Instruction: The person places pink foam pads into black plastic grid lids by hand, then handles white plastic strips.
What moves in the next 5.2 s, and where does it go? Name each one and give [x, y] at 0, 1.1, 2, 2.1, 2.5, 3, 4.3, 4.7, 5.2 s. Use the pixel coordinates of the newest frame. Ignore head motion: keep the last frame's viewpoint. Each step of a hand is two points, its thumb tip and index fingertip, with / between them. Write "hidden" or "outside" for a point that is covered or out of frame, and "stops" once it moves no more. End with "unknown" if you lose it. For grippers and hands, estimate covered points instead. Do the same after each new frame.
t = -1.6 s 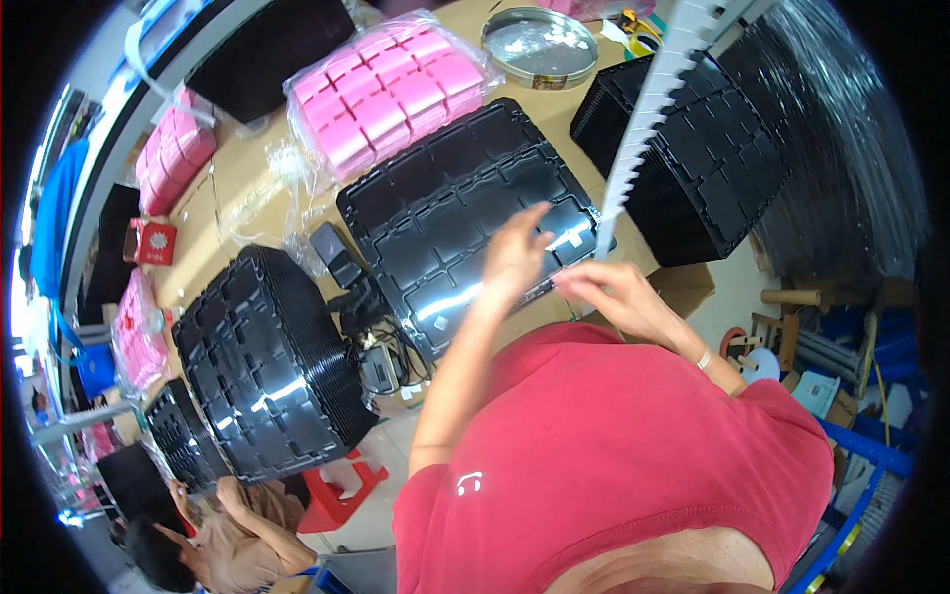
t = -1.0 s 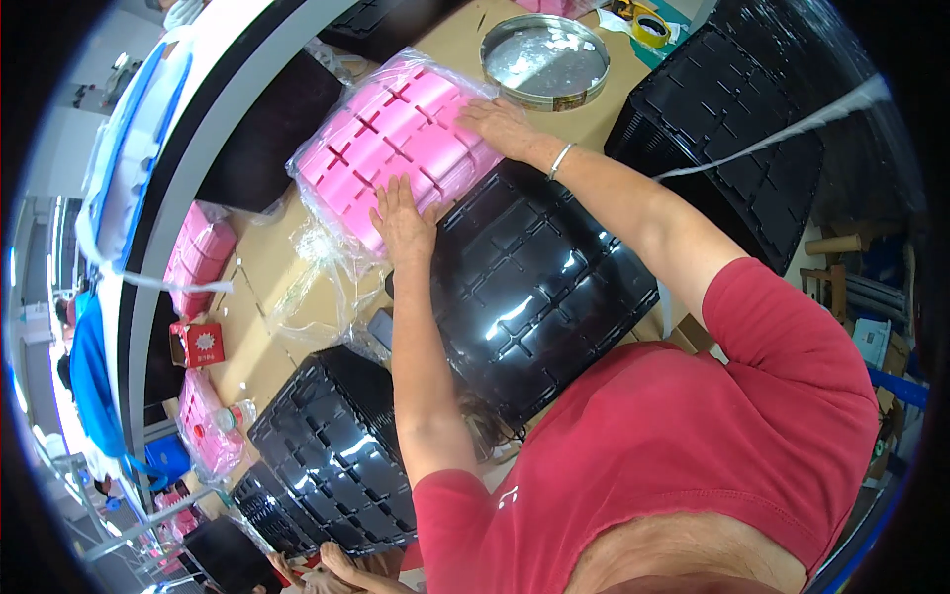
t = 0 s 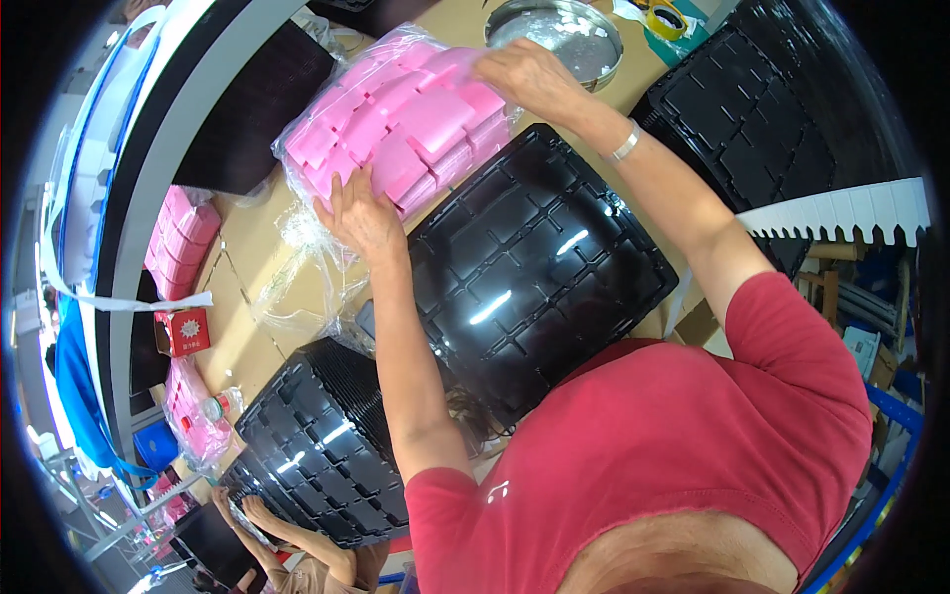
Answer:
pink foam pad sheet: [408, 126] [522, 289] [539, 295] [540, 300] [535, 292] [544, 293] [531, 316] stops
left hand: [375, 190]/[366, 167] [497, 359]/[495, 339] [541, 375]/[509, 344] [562, 371]/[527, 331] [578, 354]/[567, 317] unknown
right hand: [489, 77]/[482, 74] [630, 267]/[624, 252] [639, 293]/[631, 261] [632, 302]/[622, 264] [614, 329]/[597, 292] [634, 330]/[623, 285] [643, 304]/[631, 273] [641, 304]/[630, 273] [608, 334]/[594, 299]

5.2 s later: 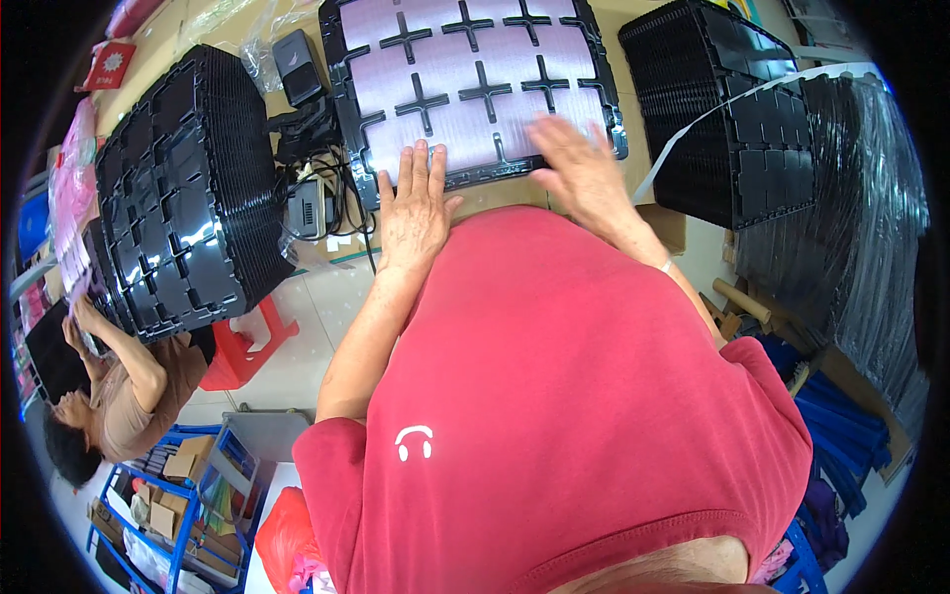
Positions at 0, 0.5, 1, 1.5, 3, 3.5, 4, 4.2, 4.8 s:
pink foam pad sheet: [472, 82] [473, 84] [471, 59] [470, 60] [462, 71] stops
left hand: [455, 196]/[437, 145] [432, 211]/[410, 162] [446, 171]/[410, 126] [444, 116]/[387, 84] [461, 50]/[414, 25] [438, 41]/[401, 17] [393, 31]/[349, 15] [383, 35]/[348, 22] [371, 40]/[342, 21]
right hand: [532, 170]/[533, 129] [474, 189]/[467, 147] [475, 175]/[460, 129] [504, 106]/[519, 54] [500, 8]/outside [450, 38]/outside unknown

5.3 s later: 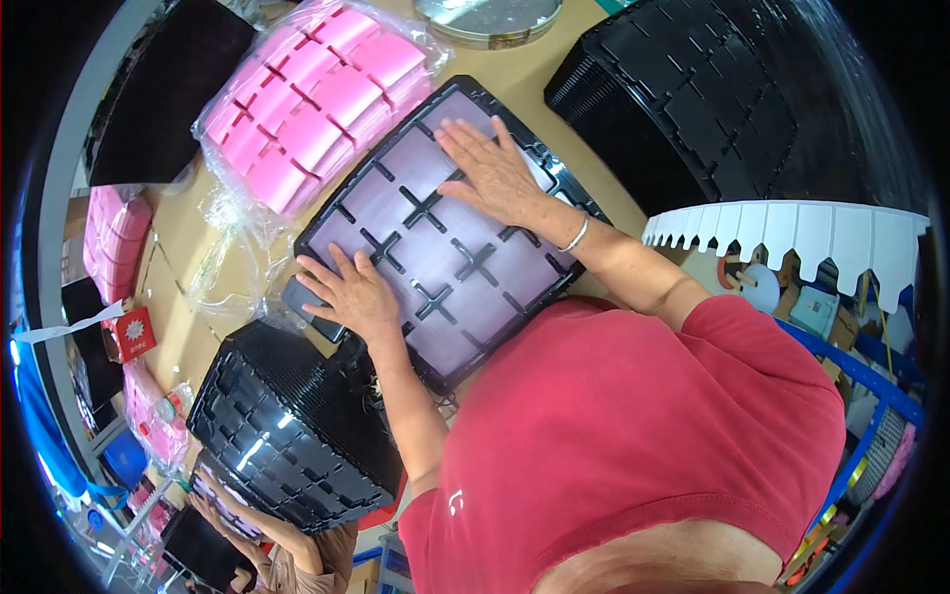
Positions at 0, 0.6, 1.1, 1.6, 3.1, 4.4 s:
pink foam pad sheet: [439, 238] [448, 237] [456, 251] [454, 237] [461, 229] hidden
black plastic grid lid: [442, 241] [442, 241] [442, 241] [442, 241] [453, 217] [469, 239]
left hand: [358, 252]/[326, 243] [357, 261]/[322, 254] [460, 352]/[434, 328] [468, 357]/[434, 338] [397, 350]/[374, 330] [429, 330]/[421, 311]
right hand: [443, 186]/[441, 129] [462, 136]/[464, 93] [587, 261]/[583, 216] [569, 282]/[573, 238] [683, 229]/[655, 218] [703, 213]/[710, 197]

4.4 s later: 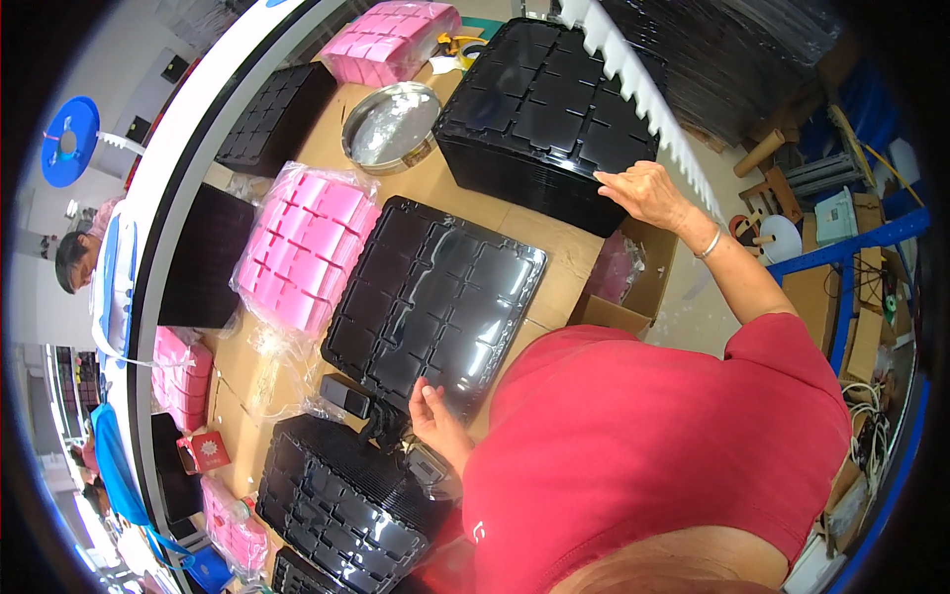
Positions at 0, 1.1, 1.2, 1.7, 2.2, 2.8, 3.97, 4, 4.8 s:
white serrated plastic strip: [646, 97] [646, 97] [646, 97] [496, 103] [480, 167] [492, 153] [739, 111] [739, 111] [732, 94]
small white adhesive tab: hidden hidden hidden hidden hidden [517, 253] [406, 223] stops
left hand: [424, 386]/[419, 376] [447, 391]/[437, 384] [437, 385]/[419, 375] [445, 203]/[471, 157] [459, 197]/[466, 204] [501, 236]/[514, 234] [559, 253]/[561, 266] [558, 251]/[560, 262] [551, 243]/[555, 253]
right hand: [603, 191]/[599, 175] [443, 252]/[437, 253] [448, 300]/[442, 303] [534, 338]/[531, 344] [518, 256]/[511, 238] [515, 254]/[515, 246] [403, 217]/[402, 214] stops

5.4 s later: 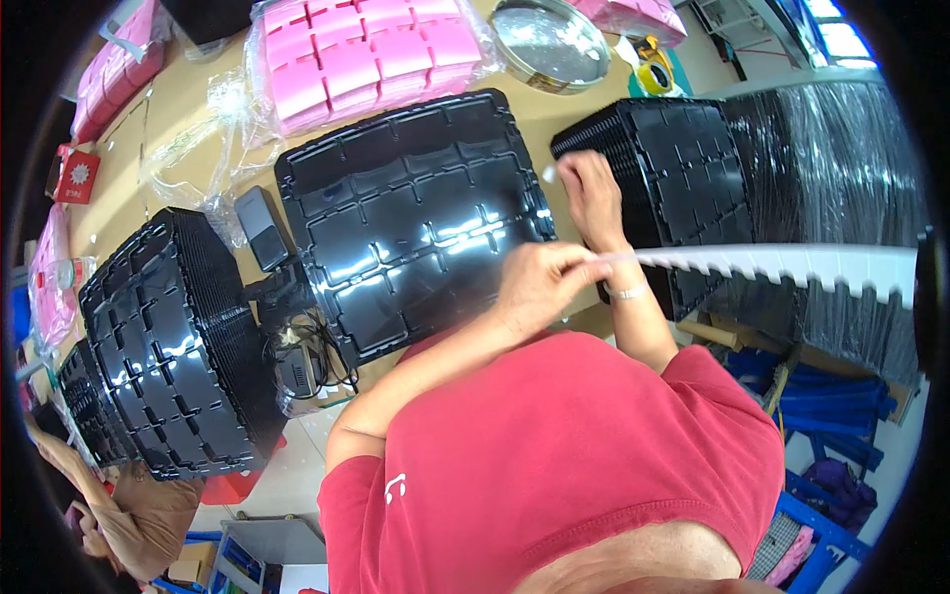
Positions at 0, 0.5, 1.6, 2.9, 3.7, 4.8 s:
white serrated plastic strip: [772, 263] [669, 184] [741, 183] [712, 231] [749, 234] [624, 176]
small white adhesive tab: hidden hidden [508, 157] [326, 161] [320, 137] hidden
left hand: [603, 269]/[597, 265] [591, 255]/[590, 233] [593, 301]/[592, 294] [564, 258]/[561, 253] [564, 280]/[561, 275] [560, 257]/[555, 253]
right hand: [564, 170]/[568, 165] [623, 331]/[625, 312] [518, 161]/[516, 152] [327, 166]/[330, 151] [329, 129]/[333, 125] [580, 246]/[576, 232]

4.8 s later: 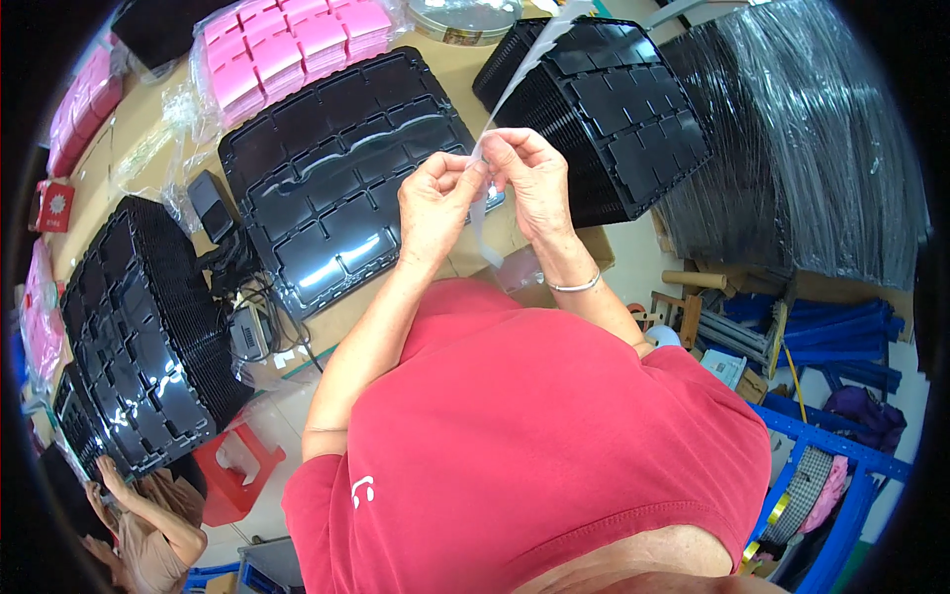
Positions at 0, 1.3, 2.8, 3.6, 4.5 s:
white serrated plastic strip: [522, 71] [721, 218] [708, 197] [609, 99] [588, 62]
small white adhesive tab: [482, 151] [461, 191] [459, 191] [569, 259] hidden
left hand: [479, 164]/[477, 165] [561, 281]/[547, 281] [561, 266]/[554, 266] [507, 190]/[505, 193] [487, 190]/[483, 190]
right hand: [491, 142]/[488, 134] [462, 191]/[462, 179] [458, 180]/[460, 176] [576, 264]/[570, 253] [551, 208]/[558, 209]

